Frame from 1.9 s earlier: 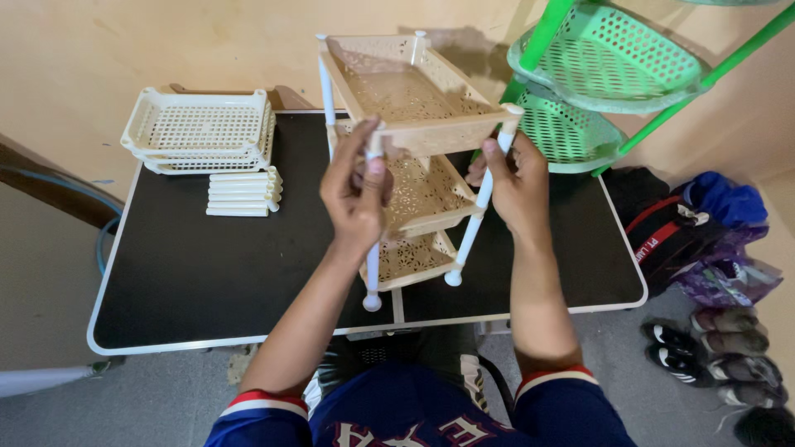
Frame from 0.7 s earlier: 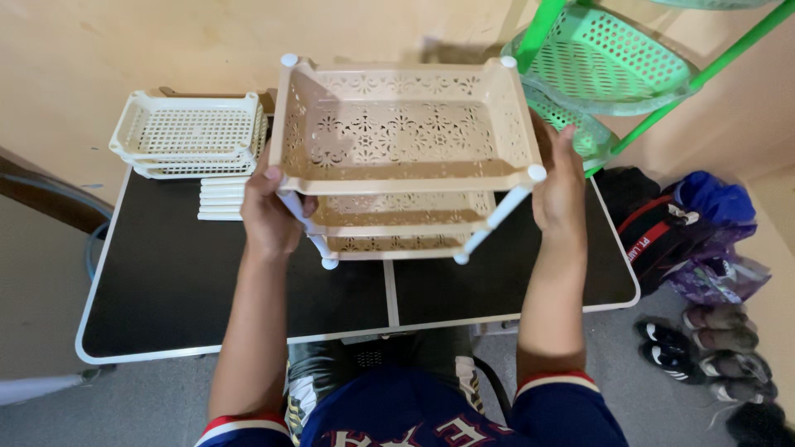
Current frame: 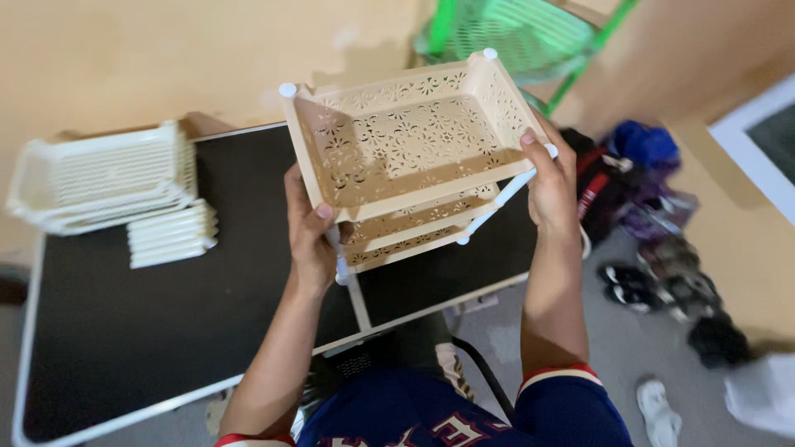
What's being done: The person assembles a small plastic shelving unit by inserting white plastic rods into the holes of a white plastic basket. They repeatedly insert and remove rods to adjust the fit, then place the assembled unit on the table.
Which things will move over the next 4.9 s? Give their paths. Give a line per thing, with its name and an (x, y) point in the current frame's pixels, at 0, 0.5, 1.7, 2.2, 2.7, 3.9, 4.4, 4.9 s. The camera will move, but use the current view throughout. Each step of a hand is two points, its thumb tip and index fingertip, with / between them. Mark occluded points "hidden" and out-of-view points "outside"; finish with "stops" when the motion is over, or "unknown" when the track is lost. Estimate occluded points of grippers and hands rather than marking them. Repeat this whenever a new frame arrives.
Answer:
beige three-tier plastic rack: (416, 159) (529, 180) (572, 173) (568, 167) (571, 171) (507, 192) stops
left hand: (328, 206)/(315, 159) (508, 195)/(486, 151) (589, 190)/(551, 141) (580, 172)/(542, 129) (596, 201)/(548, 146) (488, 180)/(481, 121) (241, 242)/(192, 196) (78, 321)/(18, 301)
right hand: (525, 136)/(524, 107) (675, 172)/(674, 144) (713, 160)/(709, 138) (712, 153)/(709, 135) (715, 151)/(710, 135) (581, 200)/(596, 161) (327, 218)/(311, 185) (188, 276)/(159, 250)

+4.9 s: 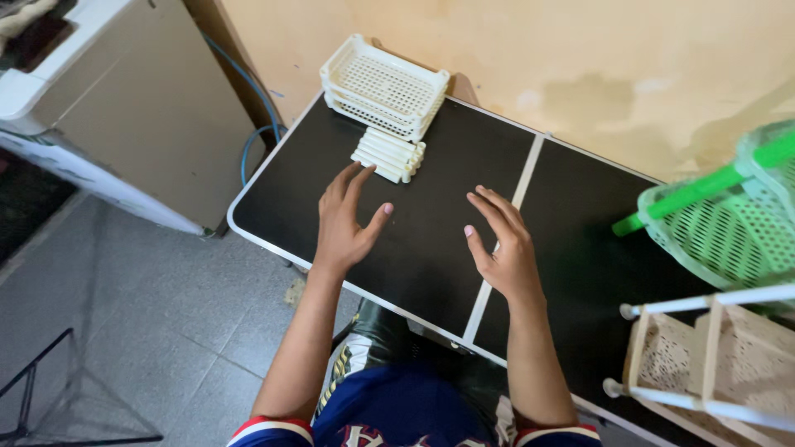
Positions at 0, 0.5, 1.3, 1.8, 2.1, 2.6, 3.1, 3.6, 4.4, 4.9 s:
white perforated plastic basket: (385, 83) (385, 83) (383, 98) (379, 96) (379, 95) (377, 98) (399, 90) (427, 128) (514, 226) (507, 252)
white perforated plastic basket: (376, 112) (376, 112) (367, 97) (365, 91) (365, 86) (366, 88) (388, 75) (424, 135) (531, 250) (570, 272)
left hand: (391, 205)/(371, 166) (345, 160)/(328, 136) (322, 74)/(304, 64) (318, 73)/(307, 61) (318, 75)/(308, 63) (318, 75)/(308, 64) (332, 71)/(319, 55) (358, 139)/(340, 120) (451, 208)/(451, 181) (559, 280)/(543, 238)
right hand: (469, 228)/(471, 196) (447, 160)/(446, 139) (410, 94)/(421, 92) (411, 92)/(419, 88) (412, 96)/(419, 89) (412, 96)/(421, 89) (448, 97)/(457, 82) (499, 166)/(508, 144) (609, 269)/(612, 248) (597, 278)/(600, 257)

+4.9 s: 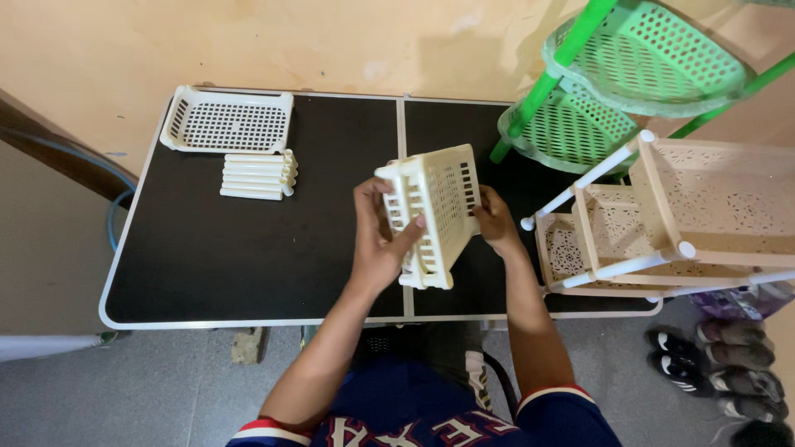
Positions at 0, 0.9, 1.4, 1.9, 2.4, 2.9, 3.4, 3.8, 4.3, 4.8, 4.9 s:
white perforated plastic basket: (407, 217) (392, 208) (409, 215) (393, 218) (376, 160) (376, 136) (432, 145) (448, 151) (414, 146) (427, 142) (441, 136)
white perforated plastic basket: (442, 211) (434, 213) (410, 229) (390, 254) (365, 187) (346, 149) (410, 147) (425, 144) (380, 139) stops
left hand: (420, 222)/(392, 192) (412, 223)/(390, 182) (335, 215)/(315, 175) (306, 199)/(324, 195) (324, 204)/(280, 161) (436, 254)/(347, 165) (442, 217)/(424, 166) (448, 219)/(433, 169) (403, 174)/(368, 130) (385, 166)/(349, 129) (376, 172)/(341, 134)
right hand: (476, 207)/(471, 188) (428, 182)/(425, 157) (503, 167)/(492, 142) (489, 195)/(478, 163) (467, 203)/(459, 186) (434, 238)/(442, 199) (446, 239)/(432, 202) (453, 204)/(444, 199) (432, 225)/(430, 215) (461, 200)/(460, 194) (467, 199)/(468, 192)

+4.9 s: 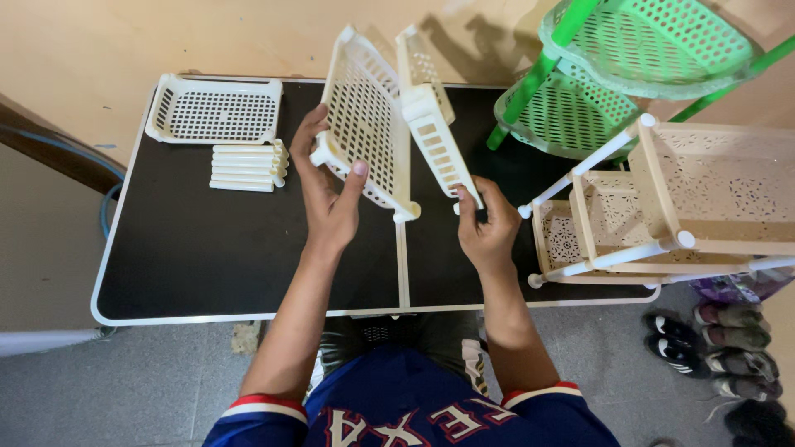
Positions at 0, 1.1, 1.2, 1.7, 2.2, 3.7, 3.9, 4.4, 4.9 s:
white perforated plastic basket: (432, 122) (417, 190) (412, 196) (412, 204) (406, 201) stops
white perforated plastic basket: (365, 127) (312, 136) (314, 137) (329, 140) (358, 136) (216, 181) (209, 142) (222, 119) (228, 120)
left hand: (363, 162)/(325, 122) (307, 190)/(260, 177) (311, 191)/(263, 180) (338, 198)/(287, 184) (414, 238)/(374, 219) (71, 245)/(53, 232) (70, 185)/(58, 175) (123, 159)/(103, 124) (137, 157)/(121, 126)
right hand: (459, 188)/(461, 180) (440, 241)/(436, 236) (438, 245)/(432, 240) (420, 258)/(424, 244) (429, 199)/(416, 187) (263, 173)/(258, 158) (244, 134)/(241, 118) (232, 97)/(234, 90) (238, 99)/(242, 97)

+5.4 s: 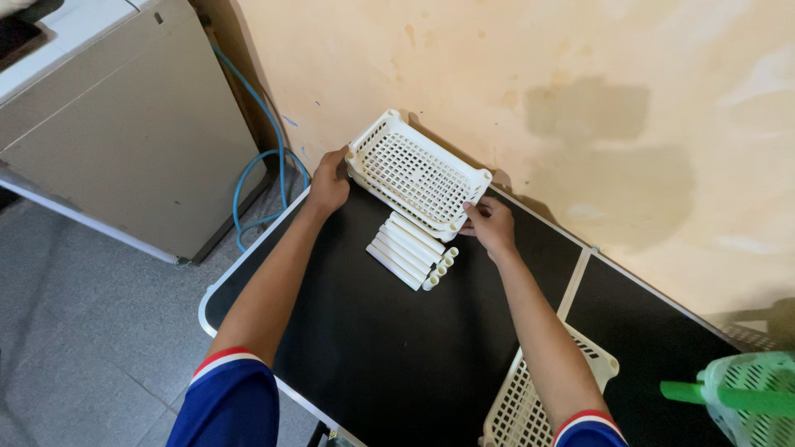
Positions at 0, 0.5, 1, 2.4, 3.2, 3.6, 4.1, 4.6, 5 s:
white perforated plastic basket: (540, 397) (540, 397) (540, 397) (540, 397) (552, 405) (614, 394) (571, 410) (532, 400) (521, 401)
left hand: (338, 179)/(348, 147) (338, 181)/(334, 146) (337, 260)/(319, 218) outside/(542, 435) outside/(544, 433) outside/(602, 442) outside/(581, 423) outside/(541, 427) outside/(533, 429)
right hand: (467, 205)/(468, 200) (470, 208)/(490, 188) (441, 306)/(455, 271) outside outside outside outside outside outside

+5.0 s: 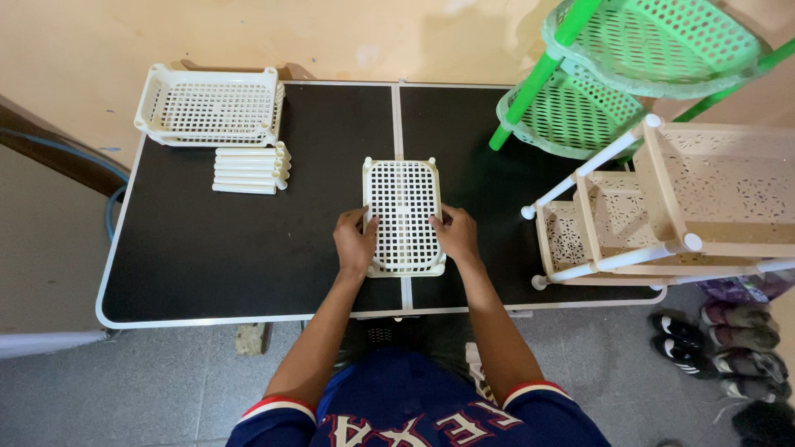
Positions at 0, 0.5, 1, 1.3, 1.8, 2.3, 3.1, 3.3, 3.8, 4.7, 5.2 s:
white perforated plastic basket: (404, 217) (399, 213) (399, 213) (399, 213) (399, 213) (399, 213) (399, 213) (399, 213) (396, 217) (394, 192) (396, 179)
short white plastic rod: (281, 185) (281, 185) (281, 185) (281, 185) (281, 185) (276, 186) (306, 183) (347, 180) (416, 188) (439, 194) (421, 200)
left hand: (375, 219)/(367, 206) (349, 217)/(341, 204) (270, 218)/(260, 207) (238, 202)/(230, 190) (245, 170)/(231, 154) (243, 165)/(234, 158) (279, 181)/(271, 173) (328, 181)/(323, 171) (371, 209)/(352, 193) (355, 237)/(354, 193) (381, 209)/(375, 180)
right hand: (431, 219)/(437, 203) (421, 208)/(430, 190) (325, 200)/(325, 180) (276, 199)/(266, 178) (259, 189)/(251, 164) (256, 182)/(248, 156) (289, 189)/(278, 173) (335, 187)/(327, 170) (406, 193)/(413, 184) (431, 195)/(429, 192) (415, 205)/(422, 188)

